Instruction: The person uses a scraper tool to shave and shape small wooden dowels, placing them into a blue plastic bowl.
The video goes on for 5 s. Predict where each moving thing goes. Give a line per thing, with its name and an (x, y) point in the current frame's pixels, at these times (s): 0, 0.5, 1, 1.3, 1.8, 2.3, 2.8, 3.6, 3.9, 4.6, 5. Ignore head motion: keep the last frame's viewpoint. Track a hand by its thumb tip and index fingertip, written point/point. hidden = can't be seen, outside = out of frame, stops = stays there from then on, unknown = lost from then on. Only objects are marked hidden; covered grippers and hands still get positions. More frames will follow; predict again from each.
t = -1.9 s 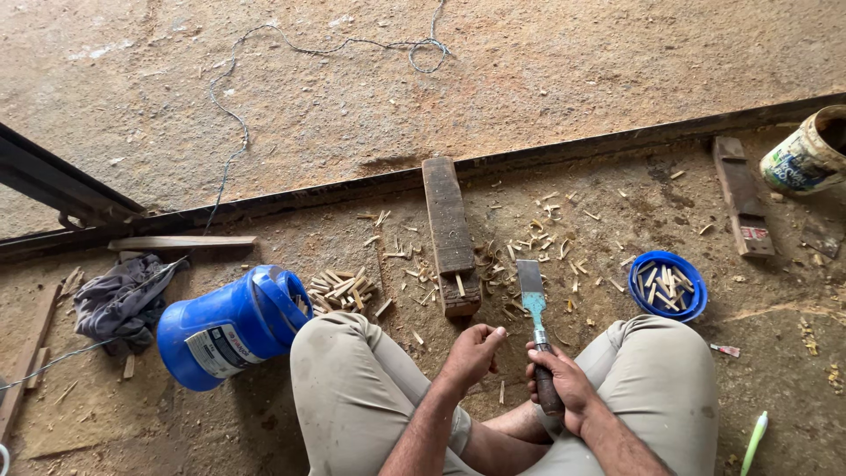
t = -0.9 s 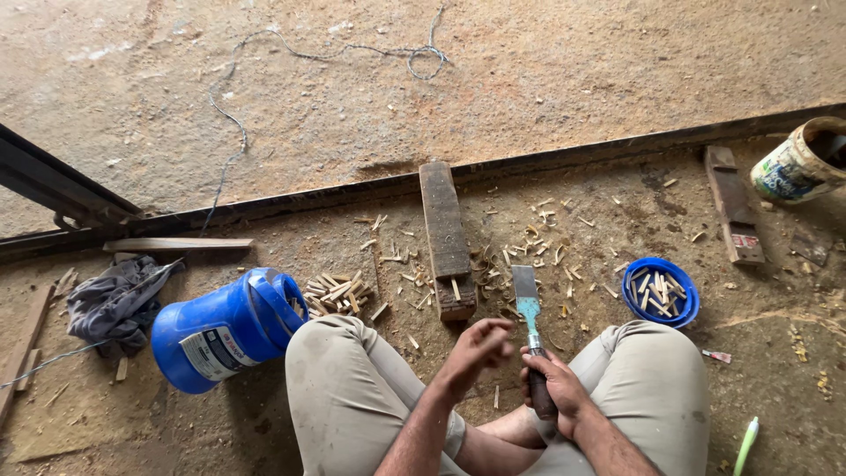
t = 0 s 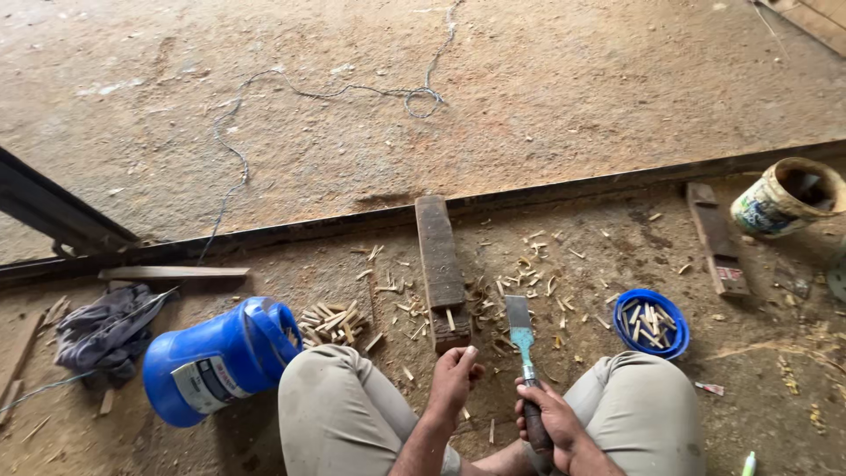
wide chisel with teal blade and dark wooden handle: (527, 368) (529, 370) (529, 371) (527, 371) (524, 370) (528, 369) (529, 369) (510, 369) (506, 373) (495, 371) (497, 373)
left hand: (474, 347)/(480, 355) (479, 352)/(484, 361) (482, 354)/(487, 362) (482, 353)/(488, 362) (479, 354)/(484, 363) (483, 356)/(488, 364) (485, 355)/(489, 365) (492, 354)/(500, 365) (494, 355)/(502, 366) (501, 358)/(497, 366) (485, 352)/(502, 354)
right hand: (527, 388)/(520, 383) (524, 389)/(517, 384) (525, 390)/(518, 384) (522, 391)/(517, 386) (524, 390)/(519, 384) (525, 391)/(520, 384) (525, 390)/(519, 383) (511, 401)/(512, 388) (512, 415)/(504, 391) (497, 424)/(491, 408) (510, 434)/(499, 414)

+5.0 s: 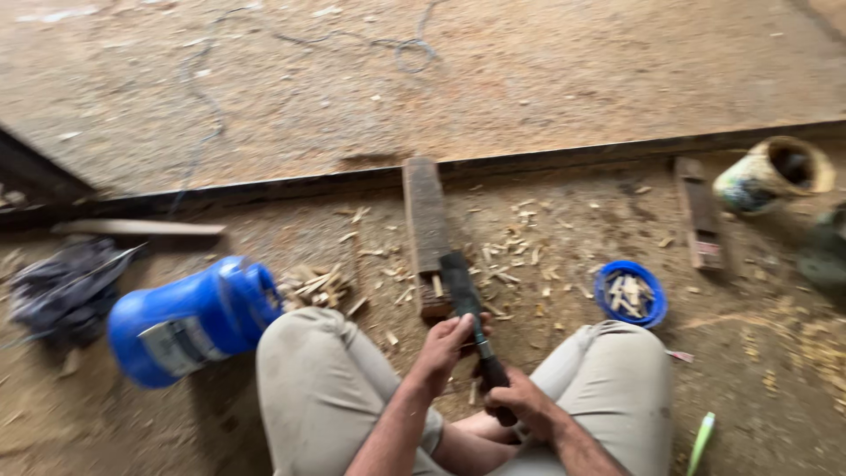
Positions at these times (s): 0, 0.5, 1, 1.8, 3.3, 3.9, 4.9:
wide chisel with teal blade and dark wooden handle: (480, 338) (422, 330) (458, 304) (452, 338) (452, 340) (451, 345) (462, 343)
left hand: (470, 317)/(486, 320) (413, 321)/(427, 320) (467, 292)/(469, 286) (448, 317)/(457, 321) (458, 328)/(466, 330) (460, 328)/(464, 336) (464, 338)/(465, 335)
right hand: (490, 397)/(479, 378) (567, 321)/(577, 283) (404, 317)/(418, 274) (455, 401)/(457, 379) (452, 404)/(461, 383) (451, 409)/(459, 393) (456, 397)/(466, 384)

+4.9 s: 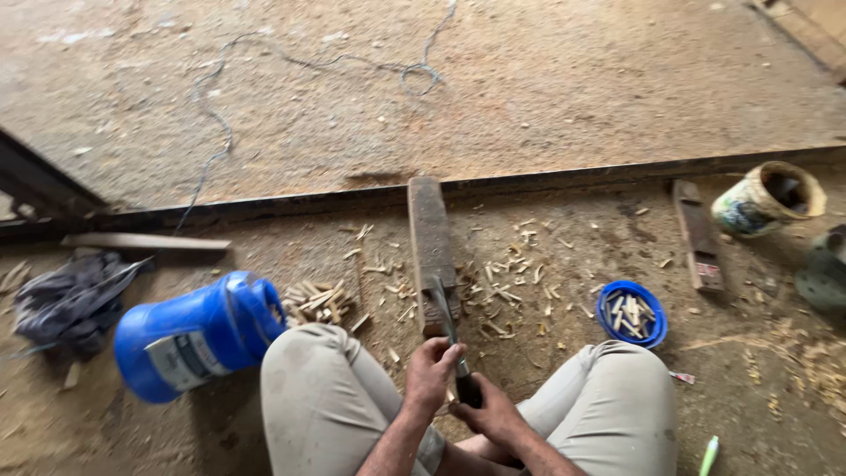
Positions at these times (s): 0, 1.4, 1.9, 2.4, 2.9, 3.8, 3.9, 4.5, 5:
right hand: (449, 406)/(459, 392) (450, 401)/(454, 382) (461, 406)/(453, 384) (468, 398)/(461, 381) (447, 397)/(454, 389) (455, 404)/(459, 389) (457, 403)/(458, 390) (444, 392)/(451, 386) (444, 392)/(453, 390)

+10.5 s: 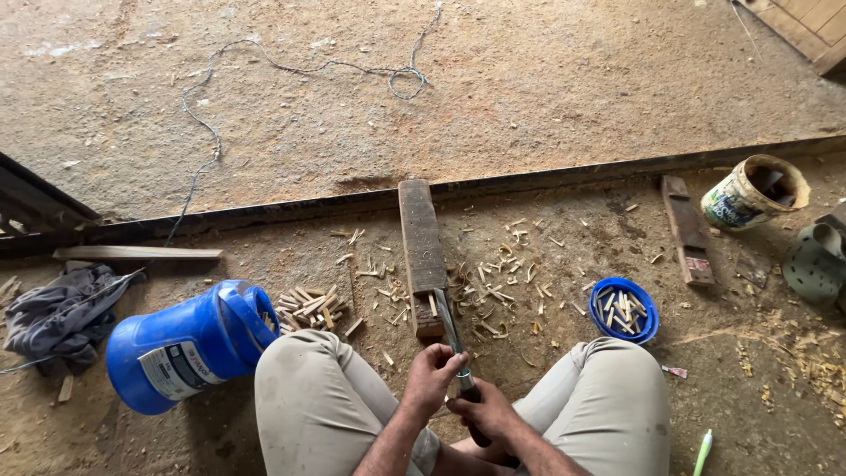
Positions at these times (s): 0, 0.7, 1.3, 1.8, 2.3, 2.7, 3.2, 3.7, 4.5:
wide chisel with teal blade and dark wooden handle: (461, 366) (461, 367) (459, 367) (456, 366) (455, 365) (454, 367) (447, 364) (455, 366) (466, 346)
left hand: (463, 356)/(459, 359) (463, 356)/(458, 360) (462, 355)/(457, 359) (459, 353)/(454, 358) (459, 351)/(454, 357) (461, 354)/(455, 361) (454, 352)/(447, 357) (456, 353)/(452, 358) (441, 329)/(449, 352)
right hand: (450, 403)/(458, 403) (449, 405)/(458, 403) (448, 404)/(456, 403) (446, 403)/(454, 401) (445, 403)/(453, 400) (448, 404)/(455, 401) (444, 402)/(449, 397) (443, 403)/(451, 399) (462, 399)/(473, 383)

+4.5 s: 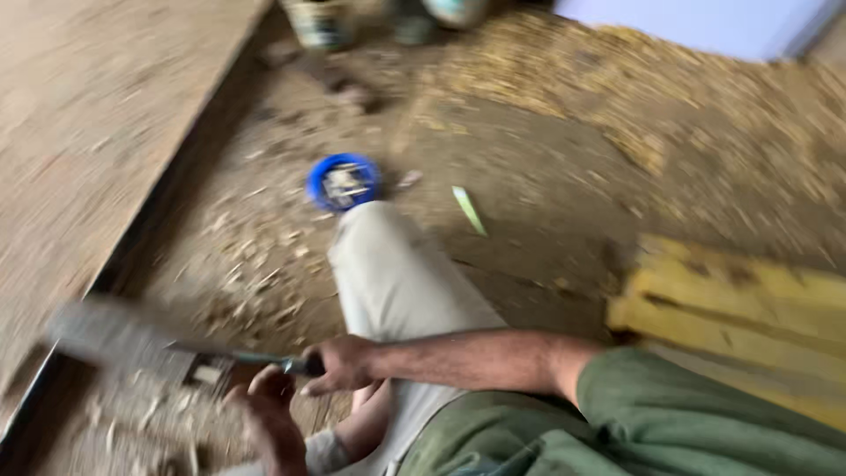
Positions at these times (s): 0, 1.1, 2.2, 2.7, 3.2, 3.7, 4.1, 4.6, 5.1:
wide chisel with teal blade and dark wooden handle: (271, 361) (334, 350) (320, 336) (317, 339) (303, 358) (309, 347) (308, 348) (318, 339) (308, 349)
left hand: (249, 371)/(281, 372) (346, 327)/(343, 335) (344, 372)/(344, 381) (287, 358)/(306, 348) (274, 354)/(288, 344) (303, 340)/(322, 343) (298, 340)/(317, 345) (307, 331)/(326, 336) (297, 337)/(317, 342)
right hand: (308, 395)/(313, 370) (318, 397)/(320, 391) (327, 364)/(342, 370) (343, 368)/(356, 362) (343, 385)/(349, 372) (339, 380)/(343, 365) (337, 382)/(344, 370) (334, 380)/(337, 371) (329, 389)/(333, 372)

